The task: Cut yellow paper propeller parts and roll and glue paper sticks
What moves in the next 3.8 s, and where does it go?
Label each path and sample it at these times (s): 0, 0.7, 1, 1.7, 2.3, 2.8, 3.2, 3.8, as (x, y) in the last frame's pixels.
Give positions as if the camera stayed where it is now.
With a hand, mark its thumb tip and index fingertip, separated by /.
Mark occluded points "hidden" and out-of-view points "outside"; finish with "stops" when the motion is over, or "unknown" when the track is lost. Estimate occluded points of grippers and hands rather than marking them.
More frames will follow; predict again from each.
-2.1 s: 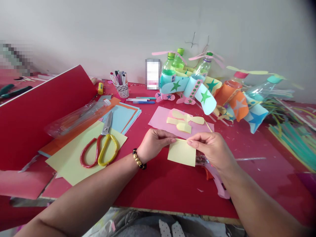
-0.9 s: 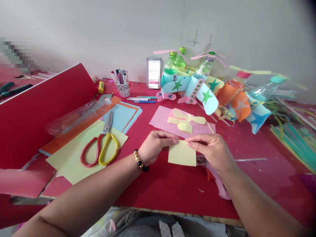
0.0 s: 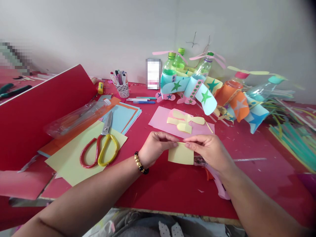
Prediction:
left hand: (179, 144)/(178, 142) (181, 145)/(179, 146) (181, 146)/(179, 146) (181, 144)/(180, 142) (182, 146)/(182, 146) (181, 147)/(180, 148) (182, 147)/(180, 149) (180, 143)/(183, 145)
right hand: (185, 145)/(183, 142) (184, 146)/(185, 148) (184, 147)/(186, 150) (186, 145)/(183, 145) (184, 147)/(182, 146) (183, 148)/(185, 151) (184, 147)/(185, 151) (186, 144)/(184, 147)

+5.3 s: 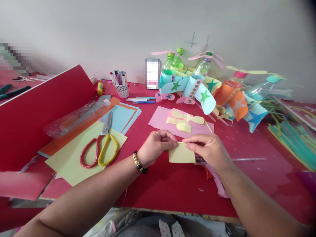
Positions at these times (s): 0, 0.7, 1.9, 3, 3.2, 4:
right hand: (185, 145)/(182, 142) (185, 143)/(183, 147) (184, 145)/(182, 143) (184, 146)/(181, 143) (182, 145)/(183, 146) (185, 145)/(186, 150)

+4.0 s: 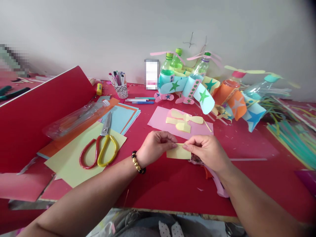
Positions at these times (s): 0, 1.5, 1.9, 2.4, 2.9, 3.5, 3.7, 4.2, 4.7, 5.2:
right hand: (184, 145)/(185, 150) (186, 144)/(183, 143) (182, 144)/(180, 143) (184, 142)/(181, 144) (185, 145)/(181, 143) (184, 143)/(181, 142) (185, 145)/(182, 143) (184, 145)/(181, 144) (185, 143)/(181, 142) (185, 145)/(182, 145)

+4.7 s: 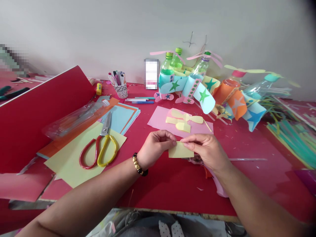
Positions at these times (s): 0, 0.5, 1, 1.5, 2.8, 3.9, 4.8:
left hand: (177, 143)/(176, 142) (180, 145)/(176, 144) (178, 145)/(175, 145) (178, 145)/(176, 144) (178, 149)/(178, 152) stops
right hand: (185, 143)/(181, 142) (185, 145)/(182, 145) (182, 143)/(182, 146) (183, 143)/(184, 149) (183, 147)/(181, 150) (182, 148)/(181, 149) (181, 149)/(179, 150)

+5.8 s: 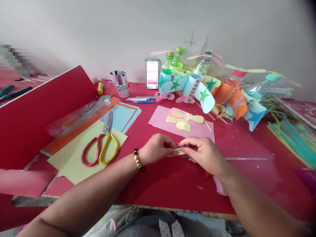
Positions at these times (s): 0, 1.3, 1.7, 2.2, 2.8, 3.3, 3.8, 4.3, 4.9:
small yellow paper piece: (178, 152) (177, 152) (171, 173) (149, 178) (148, 169) (150, 167) (153, 170) stops
pink hot glue gun: (216, 180) (216, 180) (216, 180) (216, 180) (216, 180) (216, 180) (216, 180) (210, 164) (195, 171)
left hand: (179, 152)/(177, 153) (176, 153)/(175, 155) (168, 175)/(165, 172) (143, 185)/(141, 179) (139, 185)/(148, 181) (149, 184)/(152, 181) (147, 183)/(157, 176) (147, 184)/(158, 175) (147, 182)/(156, 173)
right hand: (182, 148)/(179, 149) (184, 147)/(180, 147) (177, 167)/(171, 173) (153, 170)/(150, 176) (149, 165)/(149, 165) (150, 159)/(152, 164) (196, 156)/(196, 157) (209, 176)/(211, 173) (192, 178)/(189, 175)

